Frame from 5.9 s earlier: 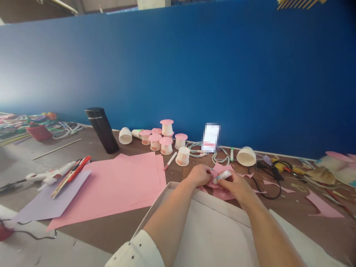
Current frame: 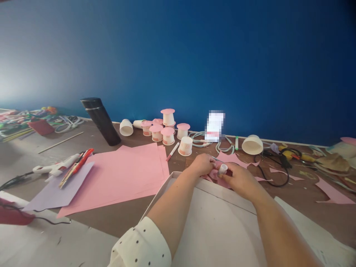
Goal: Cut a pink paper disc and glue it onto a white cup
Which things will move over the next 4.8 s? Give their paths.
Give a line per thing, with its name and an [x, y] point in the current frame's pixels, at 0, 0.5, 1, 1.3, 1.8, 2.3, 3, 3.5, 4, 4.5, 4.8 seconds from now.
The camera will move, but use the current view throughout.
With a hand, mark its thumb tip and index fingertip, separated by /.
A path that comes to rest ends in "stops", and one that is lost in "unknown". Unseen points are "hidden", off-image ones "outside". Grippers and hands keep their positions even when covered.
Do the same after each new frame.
white glue stick: [222, 170] [228, 166] [228, 163] [222, 169] [227, 168] [223, 164] [223, 168] [220, 165] [223, 169] [222, 164] [221, 166]
right hand: [220, 173]/[217, 171] [224, 169]/[224, 168] [224, 166]/[225, 165] [220, 172]/[219, 172] [225, 170]/[225, 170] [220, 168]/[220, 168] [221, 170]/[223, 172] [219, 169]/[217, 167] [220, 172]/[220, 171] [221, 168]/[219, 165] [220, 170]/[217, 167]

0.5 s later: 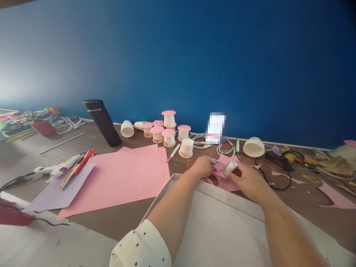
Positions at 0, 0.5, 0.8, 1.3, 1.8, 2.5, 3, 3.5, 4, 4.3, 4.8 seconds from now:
white glue stick: [230, 168] [229, 165] [223, 171] [229, 170] [224, 167] [225, 171] [221, 168] [224, 171] [223, 166] [222, 168] [234, 165]

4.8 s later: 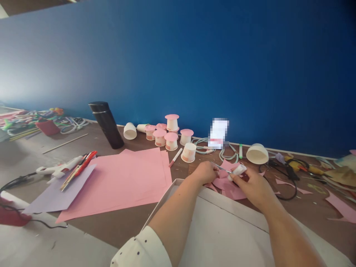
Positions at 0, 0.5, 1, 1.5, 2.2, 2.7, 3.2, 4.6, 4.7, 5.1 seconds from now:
white glue stick: [238, 171] [224, 173] [230, 178] [250, 166] [249, 174] hidden hidden hidden hidden hidden
pink paper disc: [221, 182] [217, 183] [220, 182] [222, 175] [223, 164] [230, 163] [235, 158] stops
left hand: [217, 175]/[219, 178] [218, 175]/[223, 176] [216, 175]/[218, 178] [216, 174]/[219, 177] [220, 162]/[222, 165] [230, 167]/[234, 166] [218, 154]/[211, 148] [225, 163]/[228, 165] stops
right hand: [232, 174]/[233, 174] [221, 177]/[221, 176] [227, 182]/[228, 182] [250, 162]/[253, 168] [243, 168]/[255, 169] [239, 161]/[236, 170] [238, 164]/[240, 169] [233, 164]/[232, 171] stops

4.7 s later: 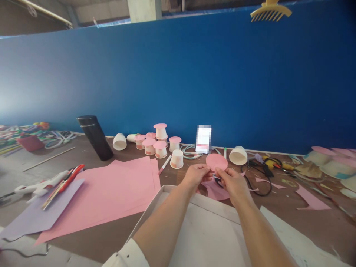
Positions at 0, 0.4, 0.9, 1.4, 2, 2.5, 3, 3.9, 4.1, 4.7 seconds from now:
pink paper disc: [216, 162] [217, 161] [216, 162] [214, 161] [220, 166] [219, 167] [221, 167] [217, 166] [217, 166] [220, 169]
left hand: [210, 166]/[212, 168] [212, 166]/[213, 168] [220, 168]/[214, 169] [215, 168]/[210, 164] [222, 172]/[215, 167] [218, 172]/[213, 167] [221, 174]/[216, 170] [219, 171]/[214, 173] [218, 172]/[214, 173] [218, 176]/[215, 177]
right hand: [216, 167]/[217, 173] [216, 167]/[216, 173] [215, 169]/[215, 173] [215, 166]/[216, 169] [216, 167]/[224, 171] [216, 167]/[222, 170] [217, 166]/[223, 171] [214, 169]/[218, 170] [214, 169]/[217, 170] [218, 167]/[219, 167]

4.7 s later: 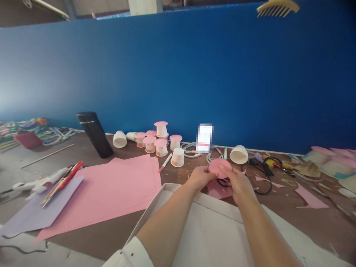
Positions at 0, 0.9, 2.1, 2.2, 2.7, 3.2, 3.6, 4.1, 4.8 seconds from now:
left hand: [218, 175]/[216, 175] [219, 174]/[216, 175] [217, 173]/[213, 175] [214, 171]/[212, 172] [204, 165]/[207, 165] [201, 162]/[200, 156] [217, 165]/[213, 168] [218, 167]/[213, 170] [218, 169]/[217, 169]
right hand: [219, 166]/[220, 166] [218, 168]/[220, 166] [217, 167]/[218, 163] [221, 164]/[219, 161] [227, 158]/[220, 167] [221, 167]/[222, 161] [216, 167]/[218, 160] [220, 164]/[220, 161] [217, 165]/[216, 161]

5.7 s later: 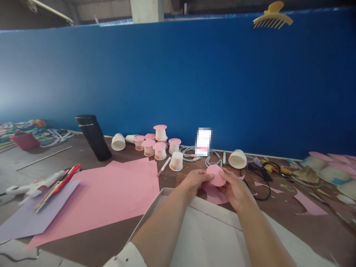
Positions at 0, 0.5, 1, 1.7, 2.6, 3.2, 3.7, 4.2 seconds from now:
pink paper disc: [216, 175] [215, 174] [217, 174] [218, 174] [219, 176] [229, 171] [231, 172] [233, 173]
left hand: [217, 174]/[212, 176] [216, 173]/[210, 176] [216, 169]/[212, 176] [217, 176]/[210, 177] [218, 176]/[211, 178] [196, 161]/[198, 157] [183, 155]/[167, 149] [181, 162]/[170, 155]
right hand: [219, 170]/[219, 167] [214, 171]/[214, 167] [216, 171]/[218, 167] [221, 167]/[218, 166] [220, 169]/[222, 165] [232, 169]/[236, 165] [231, 173]/[238, 166] [233, 174]/[239, 168]

